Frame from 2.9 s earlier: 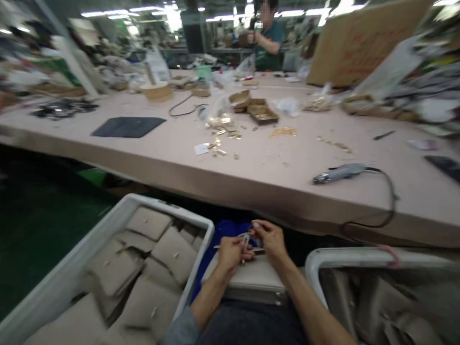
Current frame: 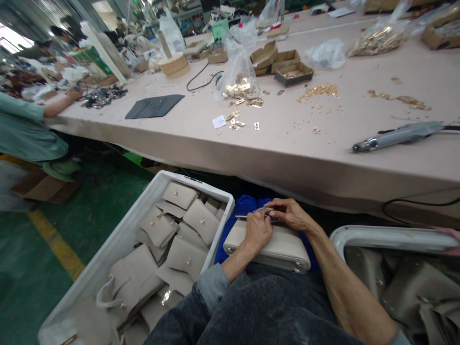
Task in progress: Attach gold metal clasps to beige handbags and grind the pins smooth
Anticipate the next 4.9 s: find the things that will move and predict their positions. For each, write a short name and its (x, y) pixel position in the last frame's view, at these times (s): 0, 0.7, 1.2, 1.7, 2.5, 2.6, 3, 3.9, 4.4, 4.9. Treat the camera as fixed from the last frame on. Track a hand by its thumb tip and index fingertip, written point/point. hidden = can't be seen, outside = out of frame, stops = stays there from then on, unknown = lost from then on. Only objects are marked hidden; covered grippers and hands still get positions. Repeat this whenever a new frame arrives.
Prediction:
beige handbag: (275, 248) (275, 247) (274, 248) (275, 248) (275, 233) (276, 234) (276, 235) (273, 242) stops
grey corded rotary tool: (397, 136) (397, 136) (397, 136) (397, 136) (397, 136) (397, 136) (387, 135) (413, 130) (402, 128) (403, 130)
left hand: (269, 217)/(275, 212) (270, 218)/(276, 217) (268, 221)/(275, 219) (269, 221)/(272, 218) (271, 215)/(269, 219) stops
right hand: (270, 214)/(265, 209) (270, 212)/(266, 211) (271, 213)/(266, 211) (271, 215)/(265, 211) (290, 200)/(287, 190) (324, 183)/(324, 172) (376, 123)/(421, 124) (420, 109)/(429, 112) (401, 109)/(413, 119) (407, 109)/(414, 118)

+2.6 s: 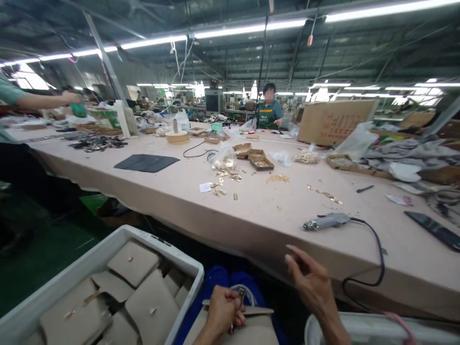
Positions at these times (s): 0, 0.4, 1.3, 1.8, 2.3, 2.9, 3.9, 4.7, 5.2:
beige handbag: (250, 328) (251, 331) (246, 344) stops
right hand: (288, 259)/(288, 247) (314, 211)/(339, 215) (333, 207)/(338, 210) (324, 205)/(332, 212) (327, 205)/(332, 212) (330, 203)/(332, 211) (330, 206)/(335, 214) stops

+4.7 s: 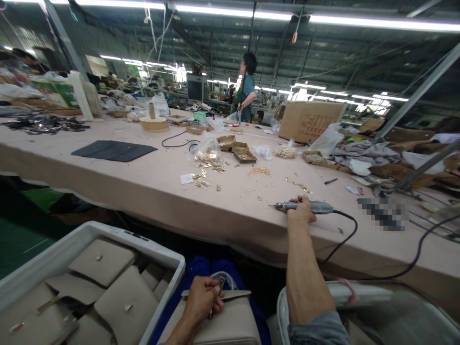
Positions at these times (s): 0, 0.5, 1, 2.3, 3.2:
beige handbag: (226, 319) (226, 319) (223, 325) (220, 333) (227, 299)
grey corded rotary tool: (304, 207) (304, 207) (292, 234) (236, 259) (303, 219)
left hand: (224, 285)/(223, 293) (223, 287)/(222, 292) (220, 286)/(224, 292) (219, 289)/(224, 294) (217, 285)/(222, 282)
right hand: (303, 197)/(307, 203) (303, 196)/(308, 203) (279, 224)/(282, 229) (217, 257)/(222, 260) (302, 202)/(305, 206)

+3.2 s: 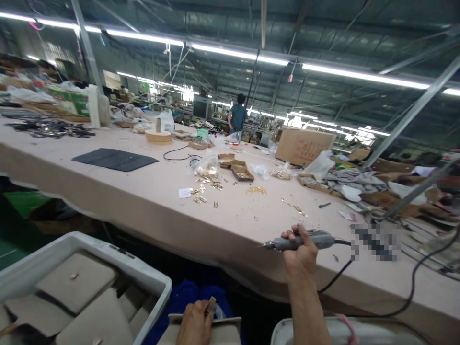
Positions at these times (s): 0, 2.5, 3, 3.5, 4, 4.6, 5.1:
beige handbag: (217, 332) (224, 328) (224, 329) (224, 331) (223, 333) outside outside
grey corded rotary tool: (300, 241) (291, 215) (291, 215) (291, 215) (290, 216) (293, 246) (246, 274)
gold metal clasp: (211, 305) (215, 297) (215, 296) (215, 297) stops
left hand: (208, 313)/(213, 310) (221, 295)/(216, 310) (220, 294)/(217, 309) (220, 295)/(216, 310) (220, 296)/(216, 309) (219, 300)/(219, 305) (215, 311)/(218, 306)
right hand: (299, 225)/(302, 229) (291, 200)/(292, 209) unknown

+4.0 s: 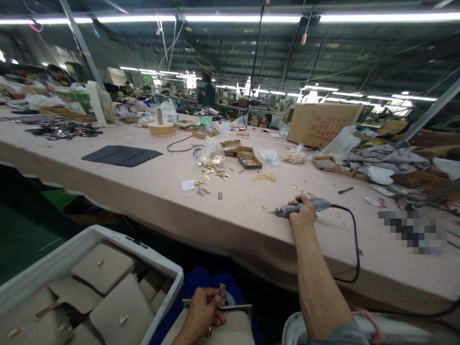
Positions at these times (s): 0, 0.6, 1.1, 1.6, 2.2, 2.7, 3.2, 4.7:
beige handbag: (230, 326) outside outside outside outside outside outside outside
grey corded rotary tool: (303, 206) (305, 243) (249, 273) (236, 275) (229, 276) (218, 278) (219, 279) hidden
gold metal clasp: (221, 290) (222, 291) (220, 292) (220, 292) (219, 293) (215, 300) hidden (213, 301)
left hand: (226, 290)/(223, 302) (225, 293)/(226, 298) (222, 303)/(225, 299) (221, 304)/(224, 299) (222, 303)/(224, 300) (218, 302)/(219, 303) (220, 301)/(218, 300) (214, 297)/(215, 304)
right hand: (301, 192)/(305, 198) (299, 227)/(301, 232) (236, 259)/(241, 263) (222, 264)/(226, 265) (212, 269)/(219, 268) (200, 279)/(206, 276) (198, 286)/(205, 281) unknown

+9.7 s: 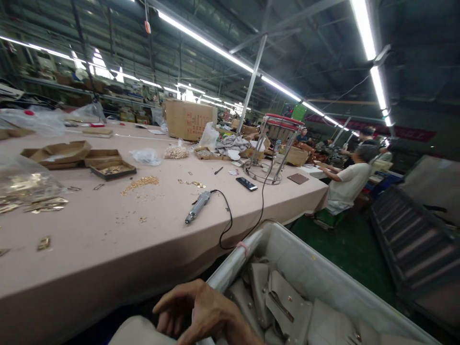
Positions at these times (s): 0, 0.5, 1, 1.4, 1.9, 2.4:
beige handbag: (144, 334) outside outside outside outside outside

